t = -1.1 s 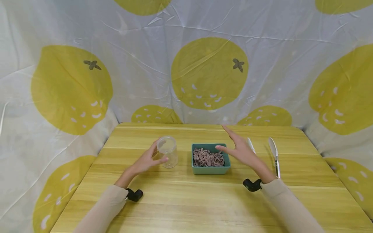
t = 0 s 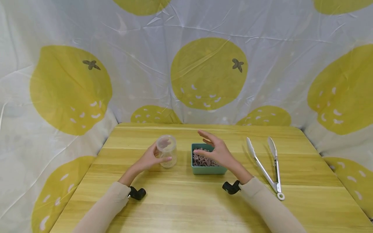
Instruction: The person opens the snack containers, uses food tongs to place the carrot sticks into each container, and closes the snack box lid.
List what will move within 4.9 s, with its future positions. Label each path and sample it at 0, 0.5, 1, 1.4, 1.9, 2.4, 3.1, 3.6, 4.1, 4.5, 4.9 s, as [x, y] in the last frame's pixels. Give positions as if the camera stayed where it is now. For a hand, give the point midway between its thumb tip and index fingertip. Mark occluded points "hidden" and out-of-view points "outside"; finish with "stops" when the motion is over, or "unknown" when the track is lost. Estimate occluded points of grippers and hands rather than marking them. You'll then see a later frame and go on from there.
clear plastic jar: [167, 153] [169, 152] [175, 155] [180, 156] [184, 161] [186, 163] [188, 166] [188, 166] [189, 168] [189, 170] [189, 171]
round clear plastic lid: [166, 143] [169, 142] [177, 144] [184, 146] [190, 151] [193, 154] [195, 156] [196, 157] [196, 158] stops
left hand: [165, 149] [168, 149] [175, 151] [180, 154] [185, 158] [187, 162] [189, 166] [189, 167] [190, 169] [190, 171] [189, 174]
right hand: [193, 141] [192, 142] [189, 145] [185, 148] [185, 151] [187, 155] [189, 159] [189, 159] [190, 161] [190, 162] [189, 164]

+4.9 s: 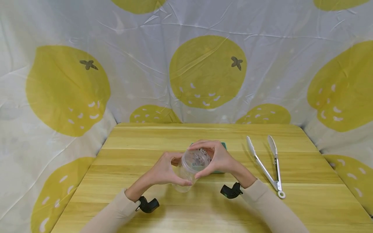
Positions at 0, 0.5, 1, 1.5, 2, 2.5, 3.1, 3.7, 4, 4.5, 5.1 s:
clear plastic jar: [189, 171] [189, 165] [189, 161] [189, 166] [188, 170] [187, 165] [188, 161] [188, 162] [187, 159] [188, 161] [189, 162]
round clear plastic lid: [196, 161] [196, 156] [197, 154] [196, 157] [195, 160] [194, 156] [194, 152] [194, 152] [194, 150] [194, 151] [196, 152]
left hand: [189, 174] [189, 165] [190, 163] [189, 168] [189, 173] [188, 169] [188, 163] [188, 164] [189, 160] [188, 162] [190, 165]
right hand: [189, 164] [188, 158] [188, 156] [188, 158] [188, 163] [189, 159] [191, 154] [192, 154] [192, 150] [189, 152] [192, 153]

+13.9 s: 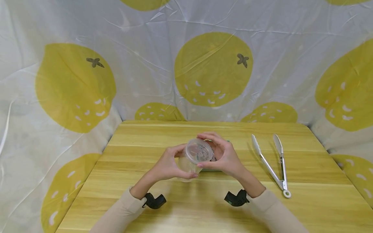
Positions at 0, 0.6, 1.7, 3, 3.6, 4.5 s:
clear plastic jar: [192, 161] [193, 163] [188, 160] [180, 151] stops
round clear plastic lid: [199, 151] [200, 153] [203, 149] [198, 174] [190, 184] [189, 191]
left hand: [193, 163] [194, 166] [191, 162] [180, 149] stops
right hand: [194, 151] [194, 153] [197, 148] [191, 176] [184, 187] [183, 194]

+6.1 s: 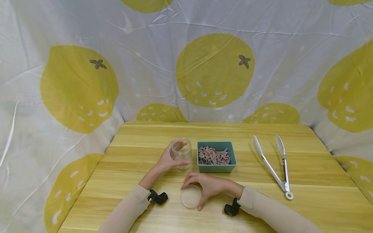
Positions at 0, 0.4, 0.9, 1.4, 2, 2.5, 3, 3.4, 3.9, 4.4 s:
right hand: [186, 201] [185, 200] [186, 192] [198, 168] [234, 146] [256, 145] [271, 146] [273, 151] [272, 156] [272, 157]

